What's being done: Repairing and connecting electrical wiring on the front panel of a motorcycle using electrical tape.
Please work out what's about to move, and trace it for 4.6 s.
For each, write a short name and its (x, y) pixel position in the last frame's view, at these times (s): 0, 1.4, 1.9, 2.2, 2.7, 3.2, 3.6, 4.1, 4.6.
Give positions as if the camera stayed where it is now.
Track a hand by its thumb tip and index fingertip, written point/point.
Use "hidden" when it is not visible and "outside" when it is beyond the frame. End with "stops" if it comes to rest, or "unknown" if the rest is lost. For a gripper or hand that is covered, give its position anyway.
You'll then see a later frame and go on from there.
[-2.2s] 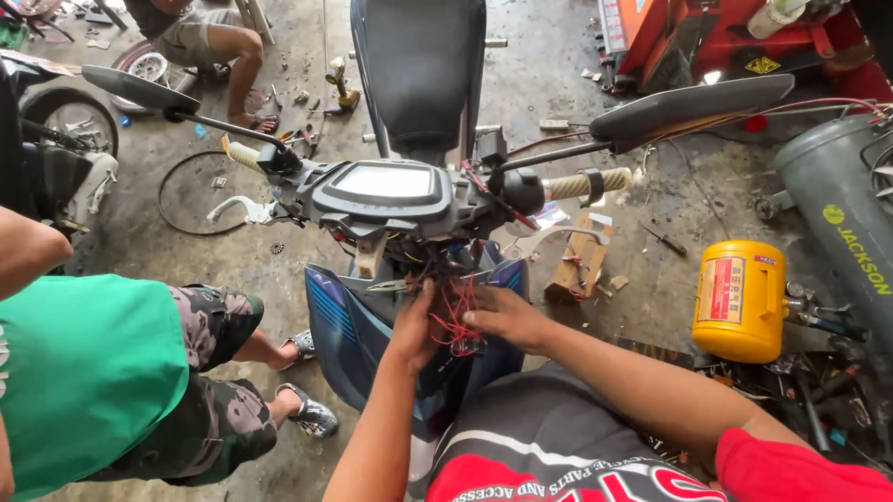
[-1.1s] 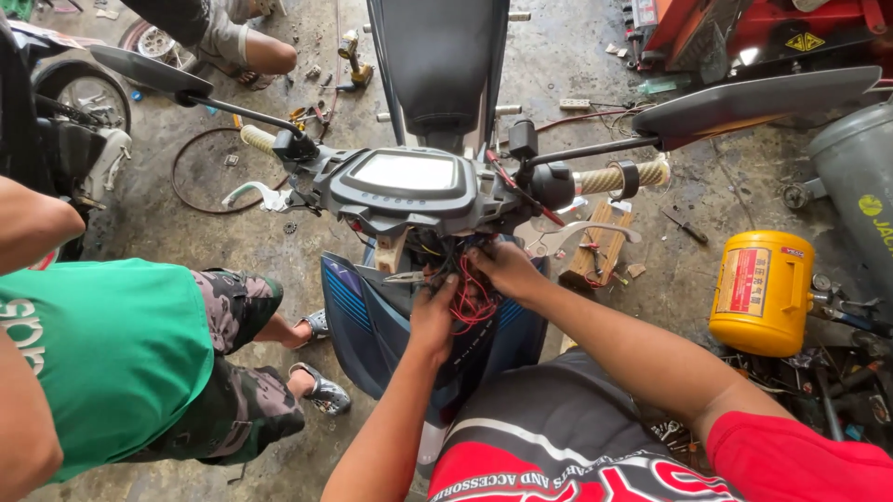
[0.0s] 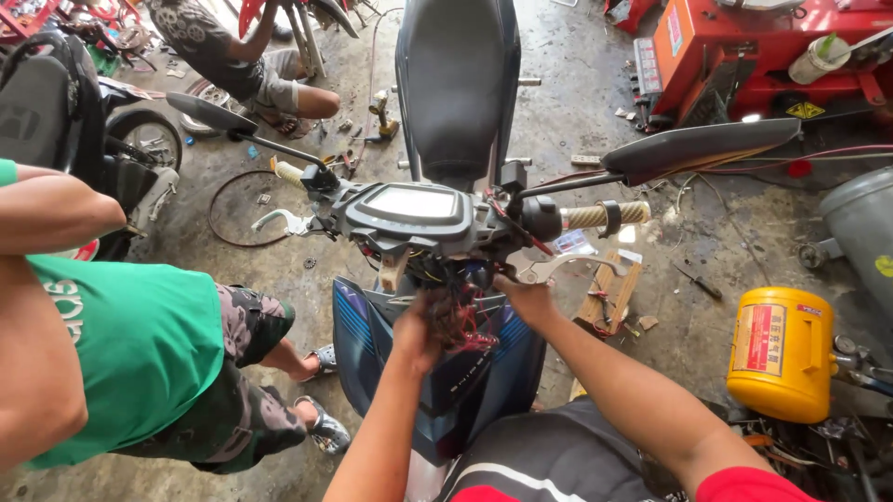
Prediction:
red wire bundle with small connector module: (467, 321) (468, 323) (461, 327) (458, 320) (468, 322) (475, 317) (481, 309) (483, 313) (489, 316)
left hand: (416, 287)/(441, 286) (452, 276)/(453, 279) (453, 273)/(451, 275) (456, 260)/(456, 273) (463, 264)/(462, 272) (464, 271)/(467, 273) (467, 268)/(469, 270) (470, 271)/(469, 270) (475, 264)/(468, 266)
right hand: (486, 268)/(506, 271) (495, 311)/(489, 308) (471, 307)/(461, 286) (483, 313)/(473, 288) (489, 273)/(492, 275) (479, 253)/(489, 247) (471, 256)/(491, 255) (469, 260)/(480, 262) (495, 277)/(475, 266)

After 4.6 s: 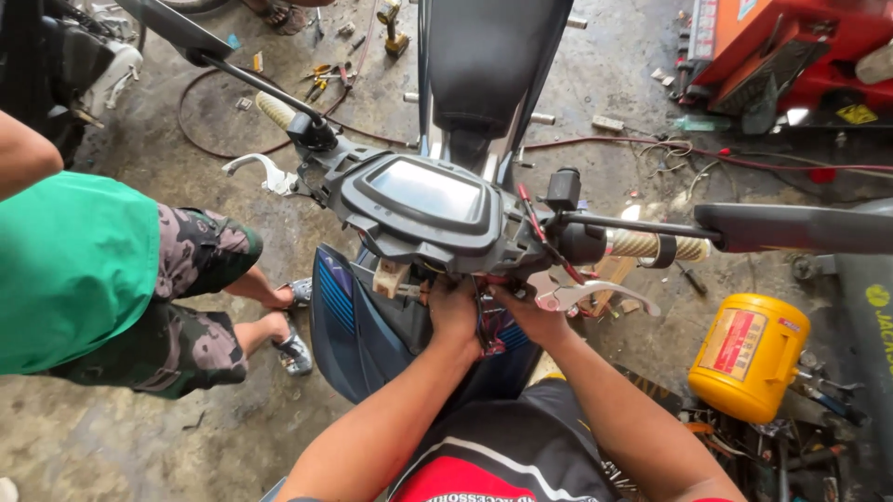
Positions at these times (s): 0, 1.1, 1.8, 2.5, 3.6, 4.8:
red wire bundle with small connector module: (490, 329) (490, 332) (479, 334) (474, 335) (477, 337) (462, 335)
left hand: (485, 270)/(476, 269) (473, 270)/(469, 278) (468, 281)/(456, 284) (400, 197)/(391, 196) (316, 128)/(293, 127) (467, 316)/(456, 278)
right hand: (503, 281)/(483, 267) (480, 277)/(491, 270) (479, 272)/(485, 278) (507, 312)/(503, 303) (514, 311)/(509, 311) (491, 277)/(487, 275)

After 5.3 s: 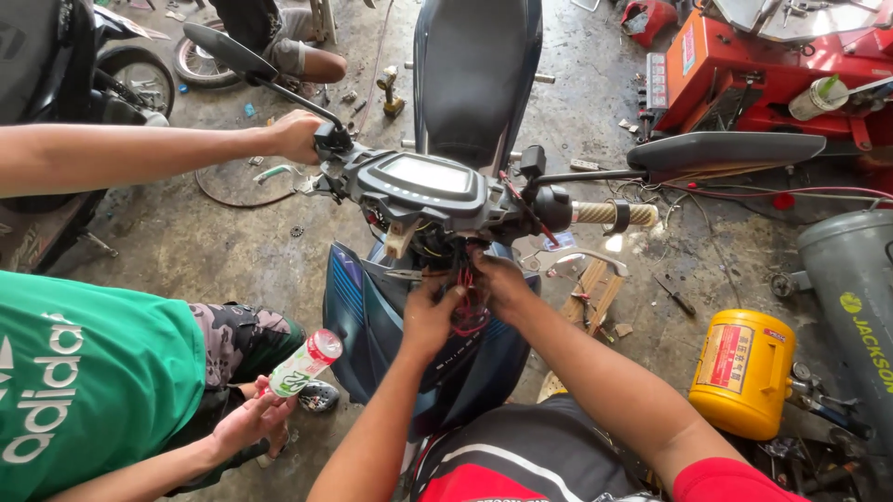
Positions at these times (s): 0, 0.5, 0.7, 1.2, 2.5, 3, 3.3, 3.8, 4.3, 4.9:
red wire bundle with small connector module: (470, 304) (473, 304) (470, 309) (470, 310) (485, 309) (493, 314) (487, 320) (483, 322) (488, 326) (499, 329)
left hand: (465, 285)/(459, 279) (463, 306)/(458, 301) (450, 269)/(440, 266) (470, 269)/(465, 266) (467, 299)/(472, 300) (480, 319)/(469, 296) (473, 369)/(462, 297) (509, 360)/(500, 317) (507, 361)/(492, 319) (487, 330)/(495, 317)
right hand: (472, 246)/(465, 261) (467, 269)/(463, 271) (467, 283)/(467, 281) (476, 297)/(473, 292) (481, 282)/(478, 274) (476, 281)/(479, 288) (504, 278)/(484, 289) (503, 340)/(499, 289) (482, 290)/(502, 257) (510, 361)/(506, 324)

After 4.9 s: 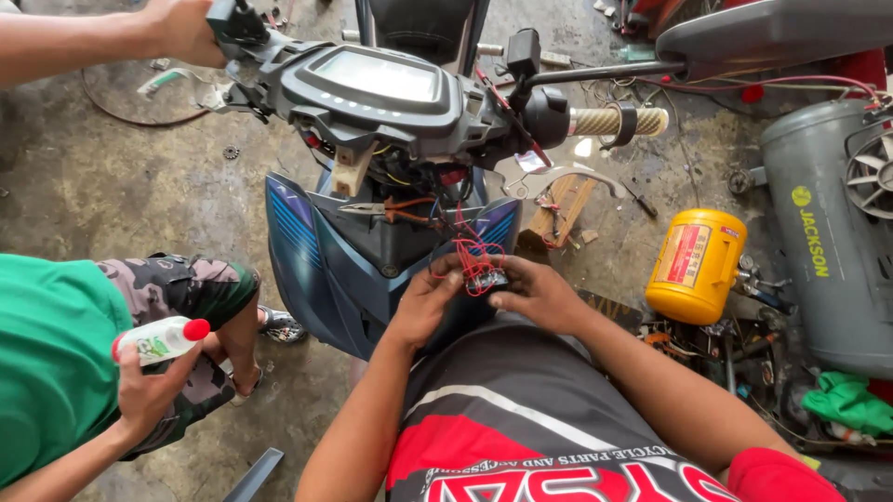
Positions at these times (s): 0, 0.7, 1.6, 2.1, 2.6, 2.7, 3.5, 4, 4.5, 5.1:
red wire bundle with small connector module: (479, 268) (472, 274) (462, 268) (466, 267) (466, 262) (466, 265) (459, 264) (455, 261) (461, 267) (462, 270)
left hand: (465, 272)/(474, 256) (470, 241)/(455, 250) (468, 285)/(465, 276) (465, 278)/(469, 269) (476, 285)/(475, 269) (477, 291)/(472, 272) (471, 289)/(467, 274) (467, 283)/(463, 268) (470, 299)/(462, 267) (466, 290)/(448, 263)
right hand: (492, 302)/(485, 259) (487, 291)/(477, 268) (466, 282)/(455, 237) (447, 236)/(441, 218) (502, 280)/(490, 265) (499, 288)/(490, 270) (478, 279)/(482, 279) (487, 279)/(478, 265) (497, 285)/(488, 265) (482, 295)/(480, 268)

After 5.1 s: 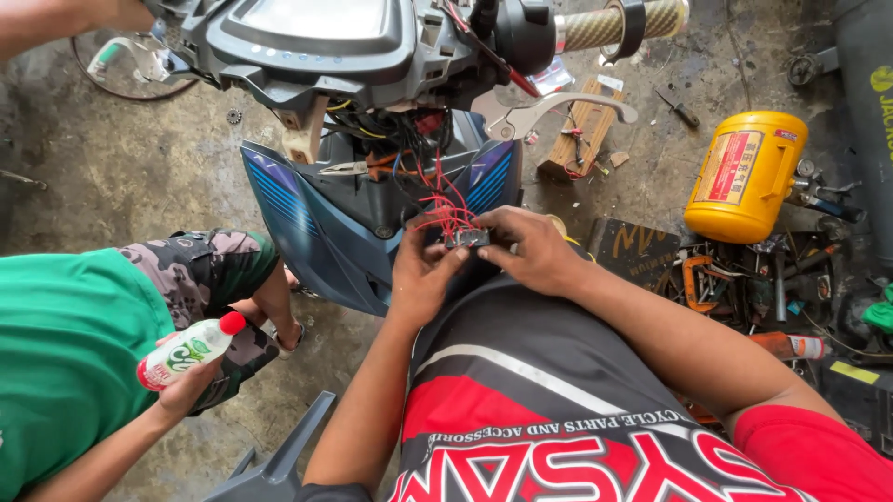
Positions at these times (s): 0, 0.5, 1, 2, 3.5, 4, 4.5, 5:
red wire bundle with small connector module: (456, 226) (453, 224) (452, 222) (421, 207) (447, 201) (456, 200) stops
left hand: (463, 248)/(442, 220) (452, 239)/(441, 225) (440, 225)/(438, 225) (422, 221)/(427, 221) (448, 230)/(426, 210) (413, 238)/(390, 215) (352, 229)/(350, 220) (336, 228)/(340, 228)
right hand: (480, 251)/(476, 223) (477, 256)/(476, 227) (459, 253)/(459, 217) (431, 215)/(437, 202) (527, 258)/(518, 244) (555, 256)/(553, 242) (646, 260)/(650, 256) (637, 267)/(636, 264)

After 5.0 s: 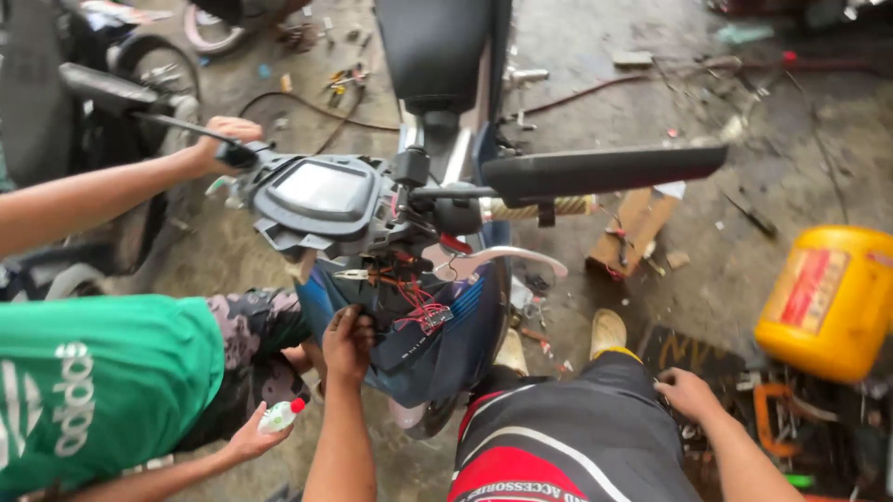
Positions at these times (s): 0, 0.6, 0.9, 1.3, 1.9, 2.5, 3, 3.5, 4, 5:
roll of black electrical tape: (546, 211) (610, 187) (584, 176) (661, 180) (525, 359) (465, 378) (452, 310) (448, 309) (452, 307) (460, 304)
left hand: (351, 309)/(354, 309) (460, 392)/(461, 392) (515, 404)/(509, 402) (451, 331)/(427, 322) (504, 392)/(499, 354) (449, 381)/(447, 380) (430, 325)/(415, 313) (425, 318)/(416, 321) (428, 317)/(421, 320) (414, 318)/(415, 319)
right hand: (653, 382)/(656, 377) (573, 207)/(576, 148) (562, 213)/(552, 173) (648, 202)/(644, 171) (534, 399)/(546, 383) (468, 388)/(460, 376) (445, 315)/(450, 312) (438, 310)/(449, 309) (436, 314)/(444, 308) (440, 312)/(465, 294)

